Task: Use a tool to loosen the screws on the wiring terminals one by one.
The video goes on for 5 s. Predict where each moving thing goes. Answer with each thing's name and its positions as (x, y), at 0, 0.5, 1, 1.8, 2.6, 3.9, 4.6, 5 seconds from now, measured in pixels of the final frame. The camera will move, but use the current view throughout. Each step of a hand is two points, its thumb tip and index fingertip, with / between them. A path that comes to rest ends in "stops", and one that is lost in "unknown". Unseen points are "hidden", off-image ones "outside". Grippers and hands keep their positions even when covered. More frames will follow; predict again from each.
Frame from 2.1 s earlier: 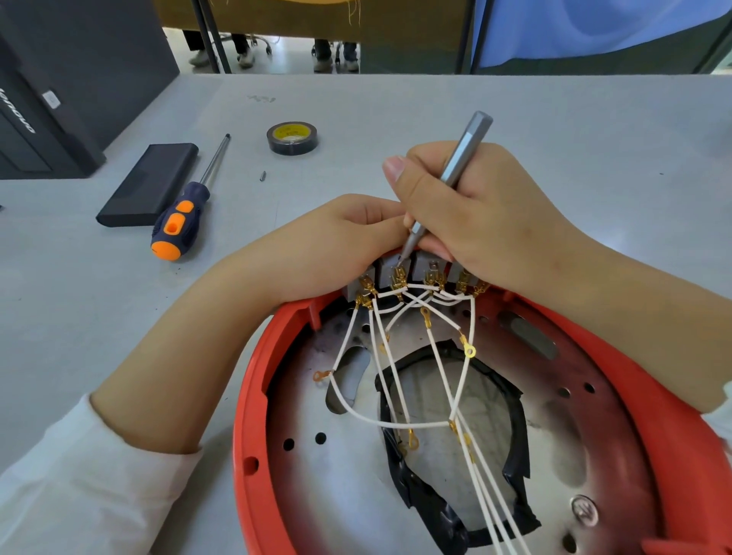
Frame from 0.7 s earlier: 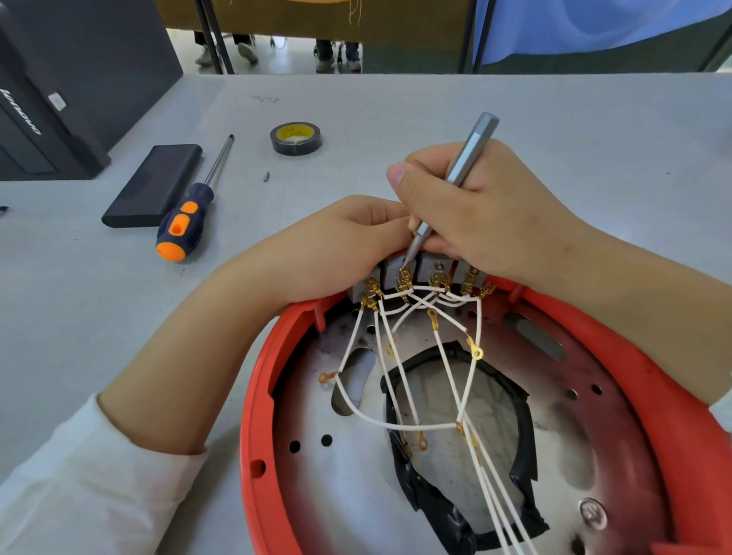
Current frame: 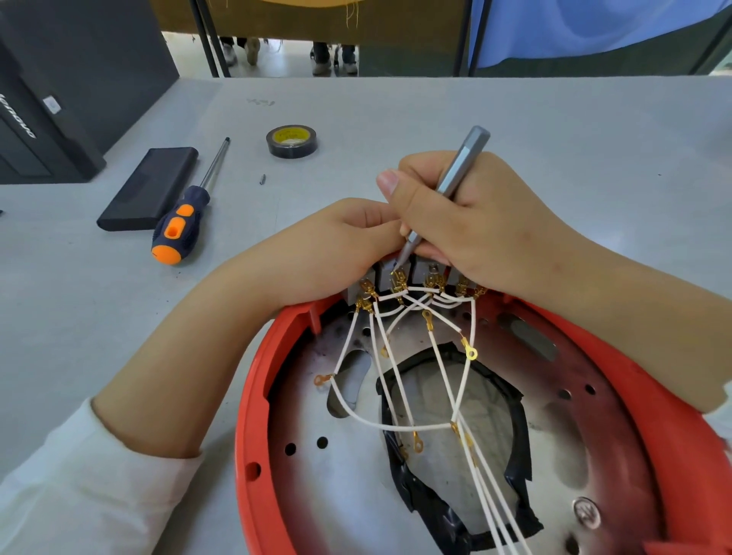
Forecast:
silver precision screwdriver: (443, 195) (444, 195) (455, 176) (430, 168) (415, 178) (393, 190) (398, 189) (404, 185)
left hand: (423, 224)/(442, 259) (415, 230)/(441, 267) (428, 221)/(459, 247) (428, 221)/(439, 264) (408, 214)/(439, 231) (383, 225)/(396, 245) (386, 225)/(414, 238) (401, 225)/(434, 236)
right hand: (378, 174)/(414, 229) (378, 181)/(412, 233) (374, 156)/(428, 210) (371, 129)/(404, 193) (374, 146)/(404, 197) (355, 180)/(378, 217) (342, 159)/(381, 216) (357, 137)/(384, 206)

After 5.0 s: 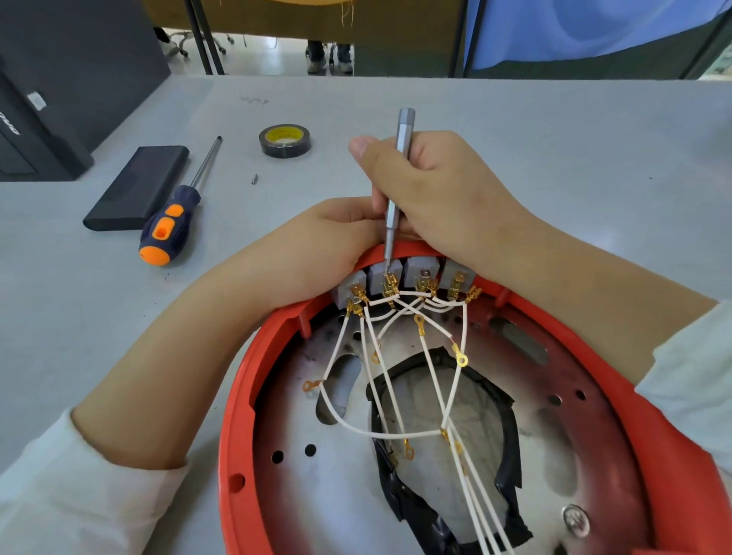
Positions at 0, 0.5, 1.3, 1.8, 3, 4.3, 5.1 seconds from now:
silver precision screwdriver: (397, 188) (393, 188) (393, 189) (396, 188) (396, 186) (420, 176) (417, 187)
left hand: (394, 227)/(427, 239) (383, 227)/(404, 246) (373, 224)/(400, 241) (379, 226)/(407, 244) (378, 224)/(406, 240) (377, 226)/(428, 226) (386, 224)/(428, 234)
right hand: (349, 138)/(376, 208) (352, 180)/(386, 204) (336, 169)/(372, 213) (348, 155)/(379, 209) (349, 152)/(379, 209) (378, 133)/(396, 192) (383, 171)/(425, 190)

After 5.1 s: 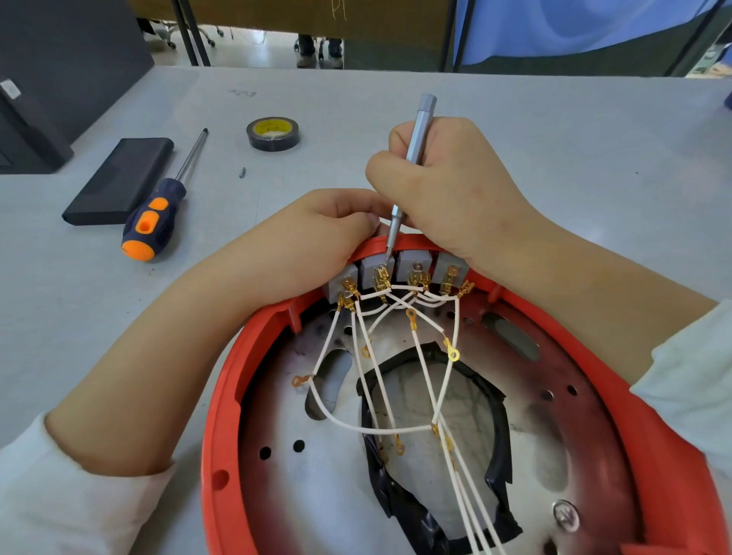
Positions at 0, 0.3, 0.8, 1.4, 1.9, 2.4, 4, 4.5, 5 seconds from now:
silver precision screwdriver: (408, 177) (407, 176) (398, 185) (393, 184) (395, 176) (388, 180) (394, 176) (413, 167) (415, 174)
left hand: (377, 217)/(419, 226) (376, 217)/(419, 228) (373, 216)/(405, 237) (358, 218)/(367, 243) (371, 211)/(412, 244) (366, 218)/(403, 246) (361, 214)/(388, 241) (371, 211)/(413, 239) (362, 214)/(400, 242)
right hand: (374, 162)/(416, 181) (372, 161)/(415, 180) (358, 178)/(400, 188) (353, 181)/(391, 197) (341, 148)/(394, 182) (347, 155)/(376, 196) (345, 131)/(361, 199) (331, 151)/(400, 186) (371, 175)/(411, 189)

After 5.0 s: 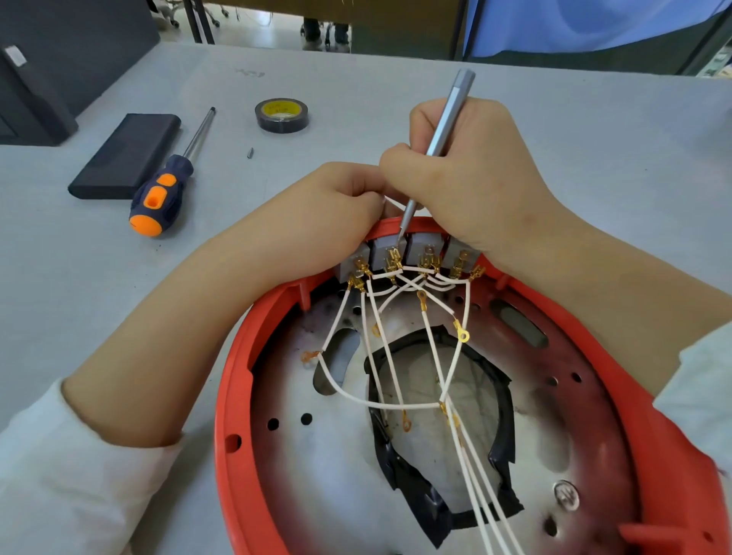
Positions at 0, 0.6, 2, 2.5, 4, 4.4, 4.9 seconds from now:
silver precision screwdriver: (432, 157) (432, 156) (421, 163) (418, 167) (411, 158) (415, 159) (482, 131)
left hand: (374, 197)/(414, 225) (374, 197)/(422, 212) (376, 199)/(427, 211) (374, 198)/(425, 212) (368, 199)/(389, 219) (371, 193)/(392, 219) (403, 199)/(416, 242)
right hand: (386, 157)/(428, 171) (387, 155)/(430, 171) (392, 97)/(399, 179) (386, 116)/(392, 188) (362, 154)/(416, 171) (367, 159)/(422, 172) (421, 90)/(438, 139)

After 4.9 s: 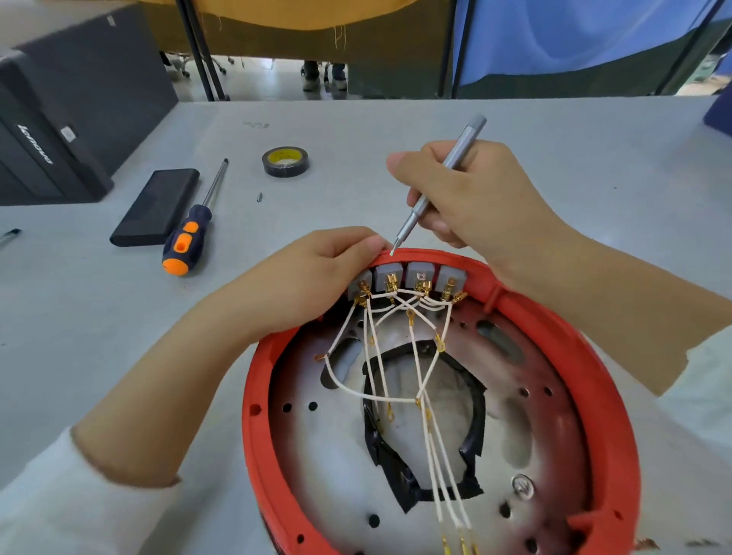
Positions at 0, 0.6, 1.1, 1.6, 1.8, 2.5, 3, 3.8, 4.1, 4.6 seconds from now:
silver precision screwdriver: (438, 183) (419, 201) (416, 205) (413, 205) (413, 203) (406, 210) (409, 194) (395, 212) (393, 214) (408, 202)
red round appliance base with wiring terminals: (432, 417) (428, 430) (426, 426) (427, 427) (427, 427) (426, 429) (427, 429) (429, 433) (432, 434) (428, 429)
left hand: (385, 235)/(398, 269) (419, 241)/(432, 261) (402, 225)/(431, 249) (405, 224)/(434, 250) (404, 224)/(430, 254) (397, 227)/(417, 253) (400, 227)/(422, 252) (385, 230)/(389, 259) (383, 232)/(365, 262) (395, 225)/(416, 258)
right hand: (388, 155)/(405, 190) (366, 196)/(410, 214) (378, 209)/(414, 220) (379, 196)/(413, 214) (379, 196)/(410, 213) (348, 196)/(398, 223) (379, 144)/(391, 204) (365, 173)/(377, 227) (361, 183)/(374, 229) (373, 161)/(385, 221)

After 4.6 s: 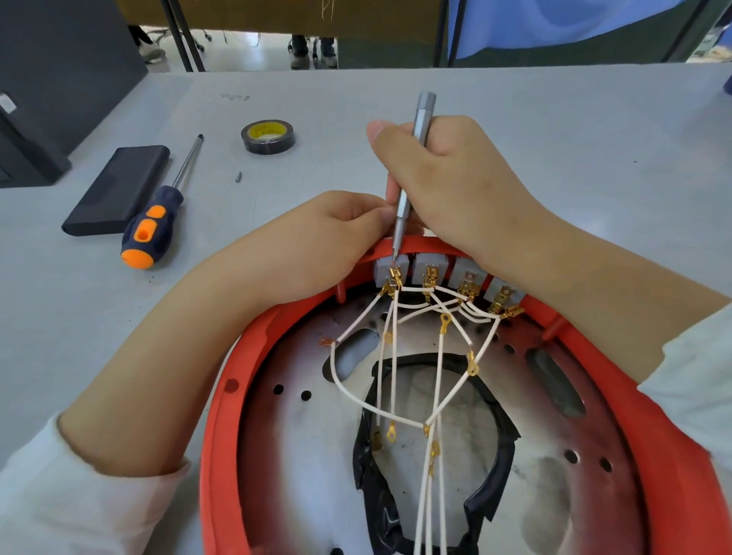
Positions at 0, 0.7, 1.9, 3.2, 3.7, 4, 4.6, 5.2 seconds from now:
silver precision screwdriver: (412, 175) (394, 186) (414, 177) (397, 192) (442, 183) (462, 250) (484, 275) (478, 282)
left hand: (396, 204)/(422, 244) (377, 209)/(386, 233) (382, 201)/(399, 244) (364, 212)/(373, 242) (383, 208)/(423, 220) (396, 213)/(420, 234) (390, 214)/(412, 245) (390, 215)/(413, 245)
right hand: (368, 124)/(384, 199) (349, 154)/(375, 210) (371, 156)/(409, 191) (358, 183)/(386, 205) (395, 169)/(422, 193) (437, 248)/(443, 240) (434, 273)/(456, 274) (416, 279)/(447, 281)

